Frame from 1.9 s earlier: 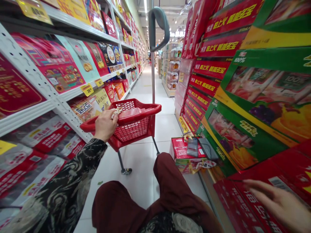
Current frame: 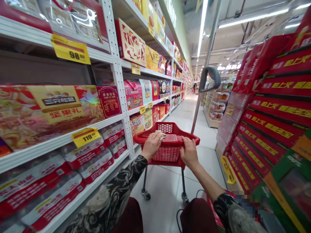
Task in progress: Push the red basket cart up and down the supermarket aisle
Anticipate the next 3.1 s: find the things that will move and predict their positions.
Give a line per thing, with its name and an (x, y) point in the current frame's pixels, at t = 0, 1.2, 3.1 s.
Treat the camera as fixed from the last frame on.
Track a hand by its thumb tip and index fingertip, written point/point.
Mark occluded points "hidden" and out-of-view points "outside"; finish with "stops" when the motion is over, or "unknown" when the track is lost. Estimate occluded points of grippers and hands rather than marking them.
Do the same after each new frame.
red basket cart: (166, 142) (177, 147) (140, 145)
crumpled patterned cloth: (161, 135) (154, 136) outside
gray power bank with cable: hidden outside (71, 168)
left hand: (164, 140)/(166, 136) (155, 136)/(155, 133) (51, 229)/(60, 221)
right hand: (183, 147)/(181, 136) outside (97, 171)/(94, 157)

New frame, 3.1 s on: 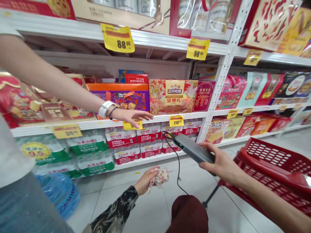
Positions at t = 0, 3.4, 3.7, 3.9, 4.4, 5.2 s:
red basket cart: (275, 173) outside outside outside outside outside
crumpled patterned cloth: (159, 177) outside outside outside outside (290, 166)
left hand: (159, 169)/(160, 167) outside unknown

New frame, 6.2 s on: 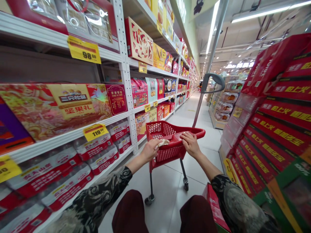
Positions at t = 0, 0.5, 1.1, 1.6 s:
red basket cart: (169, 141) (169, 142) (167, 145) (167, 148)
crumpled patterned cloth: (163, 143) (169, 142) (178, 144) (183, 145)
left hand: (157, 146)/(163, 142) (166, 146)/(172, 141) (172, 148)/(178, 142) (176, 149)/(183, 143)
right hand: (183, 139)/(179, 136) (189, 147)/(185, 142) (190, 148)/(189, 145) (195, 147)/(192, 146)

